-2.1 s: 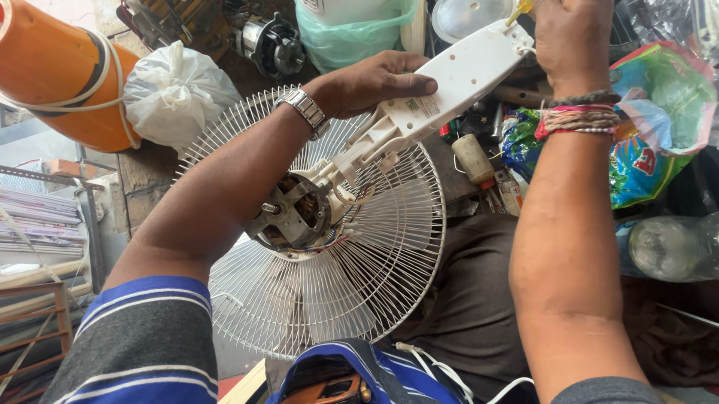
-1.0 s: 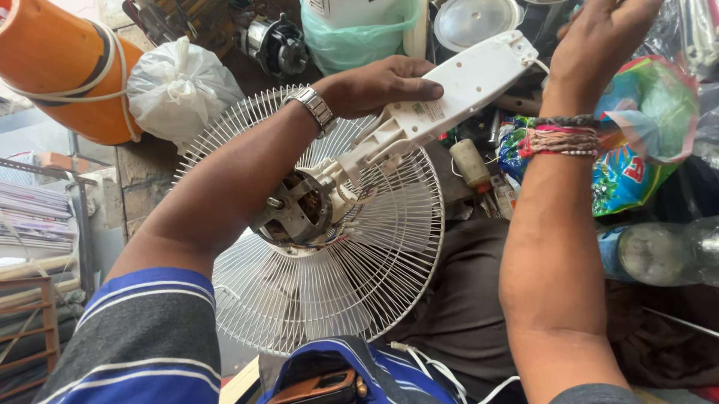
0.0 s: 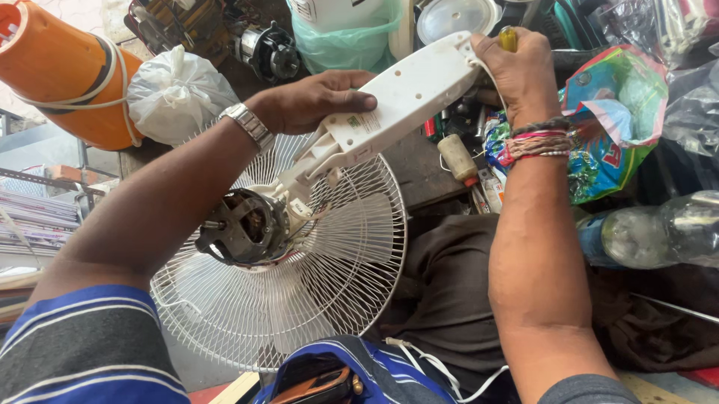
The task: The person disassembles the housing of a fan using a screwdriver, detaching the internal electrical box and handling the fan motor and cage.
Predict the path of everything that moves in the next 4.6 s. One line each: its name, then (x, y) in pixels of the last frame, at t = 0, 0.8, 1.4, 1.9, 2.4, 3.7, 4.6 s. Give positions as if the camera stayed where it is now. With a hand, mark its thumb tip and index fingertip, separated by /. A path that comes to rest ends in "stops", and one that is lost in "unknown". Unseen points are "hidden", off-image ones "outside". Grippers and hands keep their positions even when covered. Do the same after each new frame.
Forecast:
white wall fan with wire cage: (292, 191) (301, 198) (302, 199) (304, 198) stops
yellow-handled screwdriver: (508, 40) (529, 54) (405, 179) (415, 156) hidden (484, 130) (473, 111)
left hand: (370, 101)/(388, 95) (403, 106)/(409, 98) (402, 107)/(414, 100) (403, 107)/(413, 102) (403, 109)/(412, 105) (406, 112)/(411, 107) (408, 104)/(415, 102)
right hand: (475, 43)/(482, 51) (479, 80)/(493, 77) (414, 195)/(427, 194) (410, 177)/(425, 179) (405, 149)/(410, 134) (480, 153)/(497, 143) (464, 133)/(473, 115)

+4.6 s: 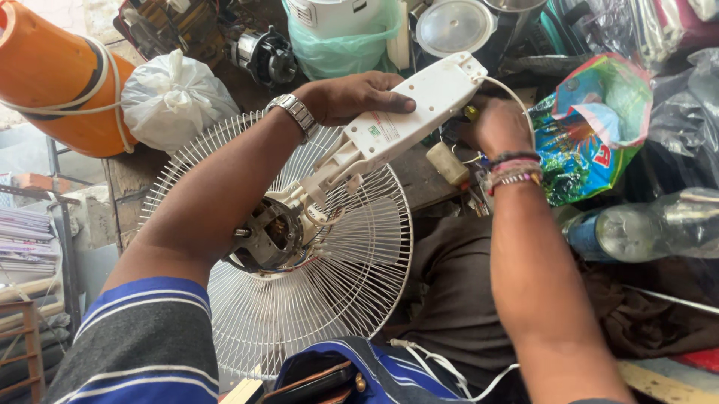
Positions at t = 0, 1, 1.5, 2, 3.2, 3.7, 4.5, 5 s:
white wall fan with wire cage: (310, 200) (311, 199) (311, 201) (310, 202) (311, 199) (304, 199) (286, 219) (245, 247)
yellow-handled screwdriver: (471, 112) (516, 32) (506, 36) (492, 47) (503, 42) (500, 48) (482, 60) (444, 74)
left hand: (408, 105)/(414, 103) (411, 108)/(417, 104) (411, 110)/(419, 101) (410, 111)/(419, 103) (411, 111)/(416, 106) (285, 146)/(298, 143) (118, 261)/(147, 252) (73, 285)/(97, 279)
right hand: (461, 134)/(470, 116) (485, 37)/(486, 28) (479, 42)/(480, 35) (470, 57)/(473, 49) (482, 52)/(486, 46) (478, 57)/(482, 52) (468, 72)/(470, 69) (421, 92)/(419, 84)

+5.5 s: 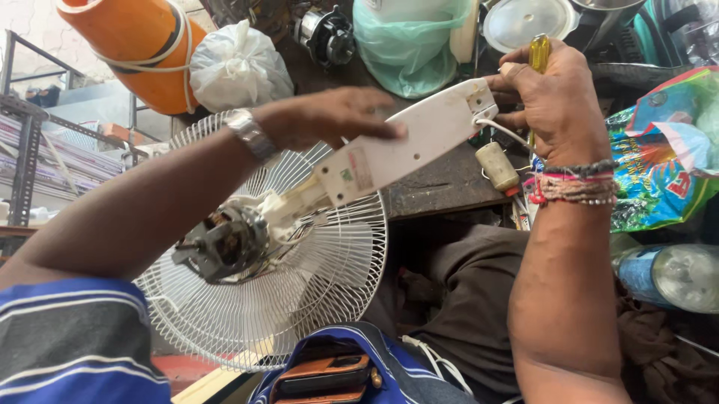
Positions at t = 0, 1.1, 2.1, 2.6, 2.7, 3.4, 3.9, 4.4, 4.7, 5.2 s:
white wall fan with wire cage: (281, 215) (274, 218) (277, 208) (289, 199) (291, 199) (290, 206) stops
yellow-handled screwdriver: (538, 61) (556, 67) (529, 88) (567, 38) (543, 56) (512, 50) (523, 47) (507, 60) (522, 51) (517, 56)
left hand: (395, 134)/(394, 107) (368, 197)/(380, 109) (377, 156)/(391, 114) (390, 124)/(399, 122) (393, 124)/(405, 118) (396, 131)/(417, 94) (393, 126)/(415, 94) (396, 132)/(416, 94) stops
right hand: (507, 68)/(505, 57) (511, 74)/(501, 68) (493, 107)/(498, 101) (543, 42)/(568, 10) (527, 54)/(550, 13) (508, 35)/(522, 10) (512, 41)/(525, 19) (488, 55)/(500, 37) (505, 46)/(519, 29) (503, 50)/(516, 30)

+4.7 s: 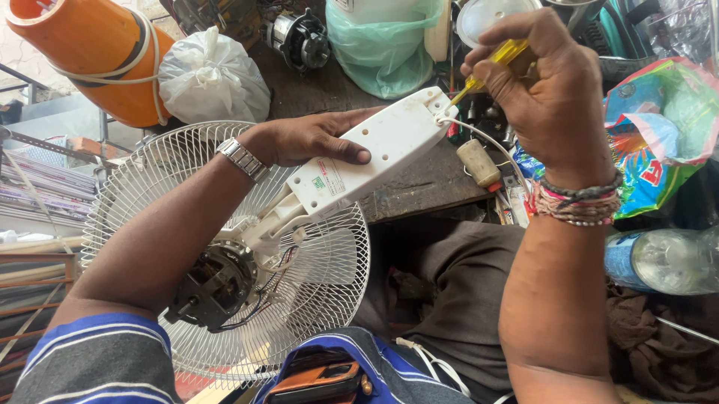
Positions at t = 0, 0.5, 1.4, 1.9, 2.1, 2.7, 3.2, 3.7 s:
yellow-handled screwdriver: (490, 67) (485, 72) (471, 80) (477, 79) (473, 79) (476, 75) (467, 78) (467, 80)
right hand: (472, 63)/(484, 43) (470, 66)/(482, 45) (453, 76)/(469, 61) (456, 81)/(466, 55) (461, 83)/(462, 49) (456, 78)/(463, 40) (454, 82)/(446, 47) (457, 85)/(449, 54)

